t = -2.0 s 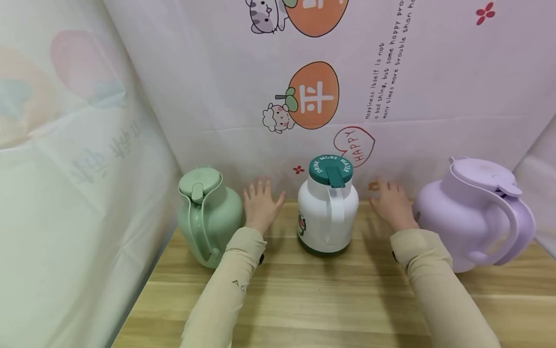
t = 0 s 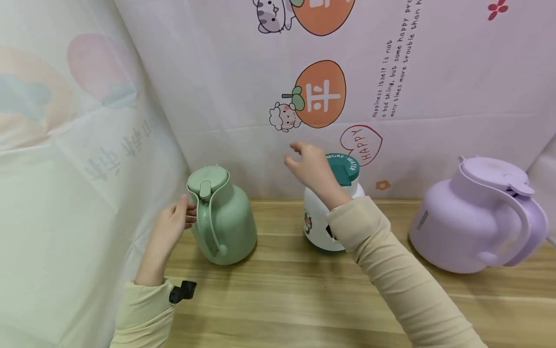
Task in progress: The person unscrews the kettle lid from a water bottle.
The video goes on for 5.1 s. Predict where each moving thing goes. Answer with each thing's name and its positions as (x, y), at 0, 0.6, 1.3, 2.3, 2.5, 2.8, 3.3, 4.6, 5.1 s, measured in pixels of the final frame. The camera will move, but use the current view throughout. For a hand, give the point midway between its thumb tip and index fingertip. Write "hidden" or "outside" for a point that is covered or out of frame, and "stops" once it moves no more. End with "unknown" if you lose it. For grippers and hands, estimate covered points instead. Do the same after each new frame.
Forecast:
green thermos kettle: (225, 221) (224, 220) (222, 218) (240, 222) (245, 224) (250, 225) (253, 227) stops
green and white kettle lid: (208, 180) (207, 179) (207, 179) (228, 181) (233, 181) (236, 182) (238, 182) (244, 183) (245, 184)
left hand: (196, 200) (217, 201) (214, 202) (241, 207) (247, 209) (250, 211) (253, 214) stops
right hand: (293, 150) (255, 173) (243, 180) (241, 182) (244, 182) (248, 183) (250, 185) (251, 184) (253, 183)

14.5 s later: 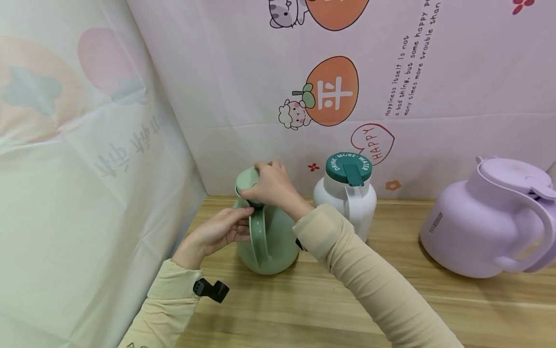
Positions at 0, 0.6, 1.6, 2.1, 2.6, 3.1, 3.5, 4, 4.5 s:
green thermos kettle: (268, 231) (269, 231) (268, 228) (268, 227) (268, 227) (268, 226) (263, 223) (257, 218) (242, 214)
green and white kettle lid: (249, 181) (250, 179) (268, 166) (288, 174) (301, 185) (305, 201) (306, 212) (300, 217) (292, 222)
left hand: (264, 214) (264, 215) (264, 216) (263, 216) (262, 214) (259, 212) (250, 202) (239, 191) (222, 183)
right hand: (254, 179) (255, 176) (279, 152) (304, 160) (321, 173) (324, 190) (323, 202) (317, 209) (308, 212)

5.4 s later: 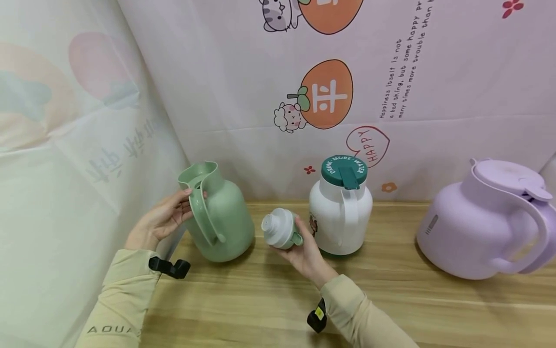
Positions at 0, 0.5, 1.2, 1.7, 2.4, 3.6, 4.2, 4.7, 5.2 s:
green and white kettle lid: (281, 228) (277, 231) (273, 239) (267, 239) (269, 240) (275, 241) stops
left hand: (201, 192) (206, 196) (207, 205) (207, 205) (206, 205) (189, 198) (224, 195) (263, 204) (293, 212)
right hand: (296, 217) (285, 226) (279, 239) (279, 242) (285, 243) (291, 237) (290, 215) (304, 186) (341, 152)

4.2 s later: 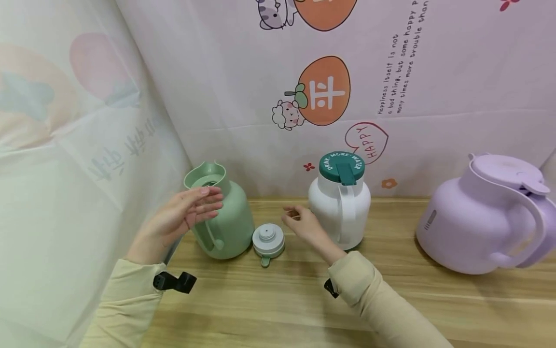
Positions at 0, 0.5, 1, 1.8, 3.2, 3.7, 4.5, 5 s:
white thermos kettle: (341, 212) (341, 212) (341, 212) (341, 212) (340, 214) (332, 216) stops
teal lettered kettle lid: (341, 166) (341, 166) (341, 166) (337, 166) (332, 166) (325, 167) stops
left hand: (222, 192) (261, 201) (291, 209) (340, 200) (347, 195) (339, 195) stops
right hand: (288, 212) (301, 183) (337, 149) (343, 155) (336, 158) (328, 160) stops

